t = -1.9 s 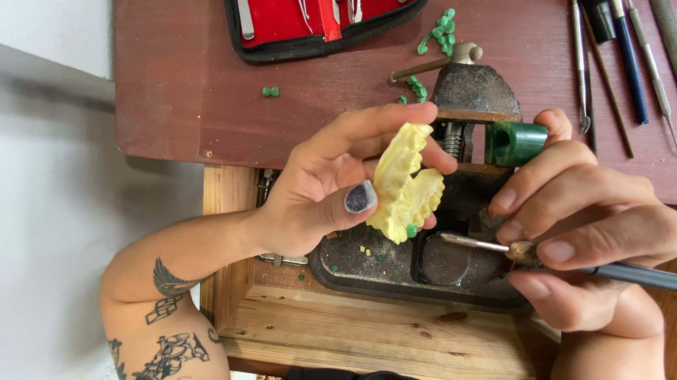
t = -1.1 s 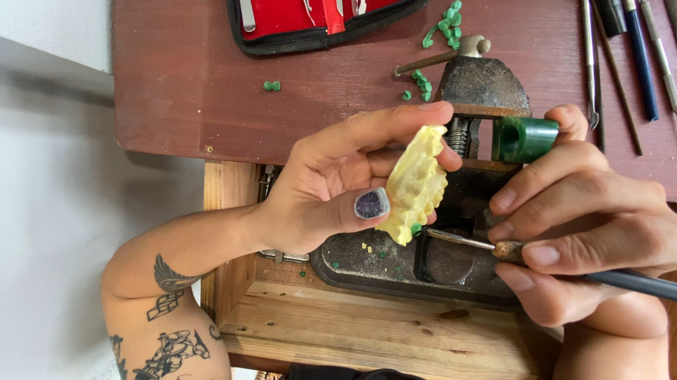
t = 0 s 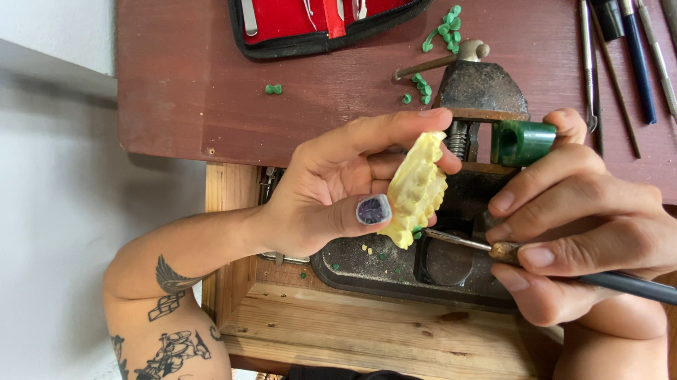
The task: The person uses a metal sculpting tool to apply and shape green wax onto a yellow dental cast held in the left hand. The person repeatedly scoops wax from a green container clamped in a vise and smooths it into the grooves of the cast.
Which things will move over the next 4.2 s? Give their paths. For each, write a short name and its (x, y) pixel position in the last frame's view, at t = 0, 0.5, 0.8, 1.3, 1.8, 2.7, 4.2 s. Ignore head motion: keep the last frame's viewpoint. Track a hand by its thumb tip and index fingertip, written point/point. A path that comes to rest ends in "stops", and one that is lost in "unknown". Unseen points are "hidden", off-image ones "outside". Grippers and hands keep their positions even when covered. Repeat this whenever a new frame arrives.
yellow dental cast: (417, 190) (417, 191) (416, 191) (409, 202) (404, 218) (434, 227) (439, 230)
metal sculpting tool with dark handle: (508, 252) (508, 251) (508, 250) (537, 250) (593, 231) (643, 145) (642, 145)
left hand: (386, 213)/(433, 122) (387, 213)/(432, 122) (385, 216)/(435, 123) (367, 224)/(429, 142) (361, 233)/(415, 170) (392, 265)/(388, 255) (390, 267)/(392, 262)
right hand: (511, 269)/(541, 269) (508, 265)/(540, 270) (507, 265)/(540, 268) (536, 264)/(575, 262) (586, 253)/(624, 242) (652, 165)/outside (650, 165)/outside

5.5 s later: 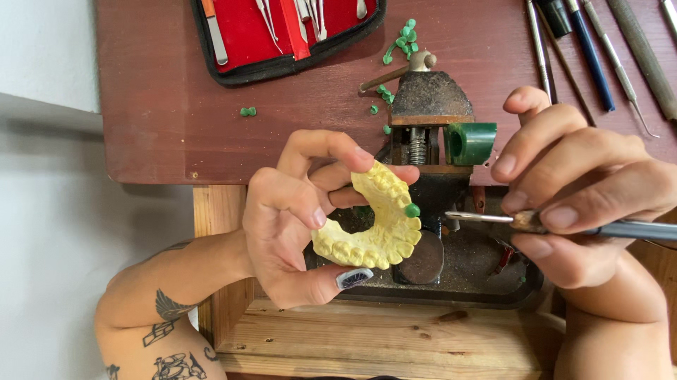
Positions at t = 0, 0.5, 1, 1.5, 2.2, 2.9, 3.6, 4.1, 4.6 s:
yellow dental cast: (388, 224) (393, 223) (401, 220) (402, 220) (356, 218) (355, 208) (364, 190) stops
metal sculpting tool with dark handle: (528, 222) (525, 215) (515, 212) (506, 216) (495, 246) (476, 244) (465, 243) stops
left hand: (339, 273)/(317, 216) (361, 274)/(330, 263) (380, 263)/(349, 258) (379, 263)/(350, 257) (315, 220)/(340, 151) (310, 201)/(364, 116) (328, 178)/(400, 116) (332, 176)/(401, 117) (334, 178)/(399, 118)
right hand: (523, 240)/(564, 223) (521, 228)/(559, 216) (516, 225)/(546, 213) (509, 225)/(543, 214) (505, 262)/(526, 247) (481, 256)/(507, 246) (470, 255)/(491, 254) (466, 257)/(487, 254) (463, 255)/(486, 252)

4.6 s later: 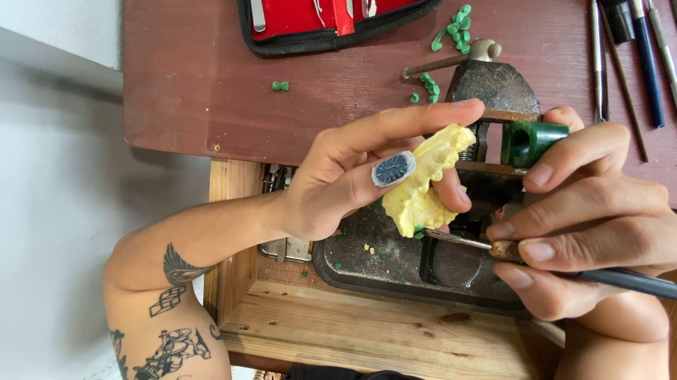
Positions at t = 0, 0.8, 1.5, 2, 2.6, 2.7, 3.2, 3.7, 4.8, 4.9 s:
yellow dental cast: (421, 184) (422, 184) (422, 185) (422, 188) (417, 201) (413, 208) (437, 205) (457, 211) (435, 204) (434, 204)
metal sculpting tool with dark handle: (507, 250) (510, 248) (508, 248) (509, 248) (573, 246) (640, 219) (666, 150) (656, 148) stops
left hand: (397, 167)/(465, 108) (400, 167)/(466, 110) (400, 169)/(467, 111) (400, 174)/(465, 114) (379, 189)/(446, 128) (375, 202)/(412, 137) (384, 254)/(387, 225) (412, 258)/(422, 186) (416, 192)/(452, 184) (417, 196)/(449, 182)
right hand: (508, 263)/(538, 263) (513, 261)/(541, 257) (513, 264)/(540, 260) (514, 264)/(541, 258) (569, 266)/(608, 256) (642, 260)/(676, 231) (672, 173)/outside (662, 170)/outside stops

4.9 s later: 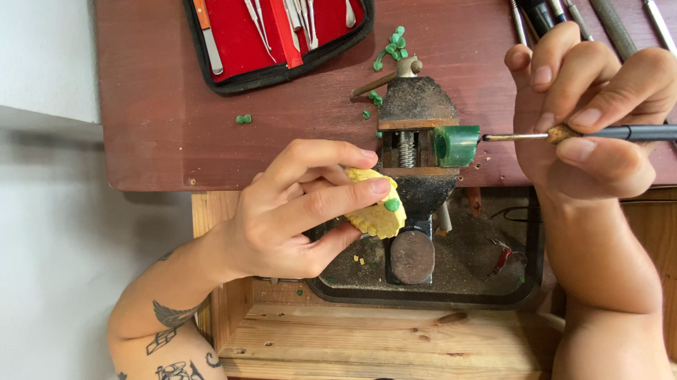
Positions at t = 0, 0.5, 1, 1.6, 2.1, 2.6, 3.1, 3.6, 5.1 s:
yellow dental cast: (378, 210) (378, 212) (384, 220) (392, 220) (386, 224) (386, 225) (387, 225) (387, 225) (348, 251)
metal sculpting tool with dark handle: (563, 134) (563, 134) (564, 134) (519, 202) (490, 218) (485, 220) (485, 220) (486, 221) (474, 242)
left hand: (369, 205)/(379, 189) (375, 210)/(377, 186) (377, 224)/(385, 206) (386, 256)/(381, 197) (371, 252)/(389, 205) (370, 252)/(391, 207) (373, 253)/(388, 209) (374, 252)/(389, 209) (290, 243)/(334, 243)
right hand: (568, 152)/(600, 121) (568, 154)/(600, 123) (567, 152)/(602, 122) (516, 223)/(550, 198) (491, 237)/(520, 222) (483, 236)/(514, 225) (482, 235)/(514, 229) (483, 236)/(515, 229) (480, 256)/(504, 245)

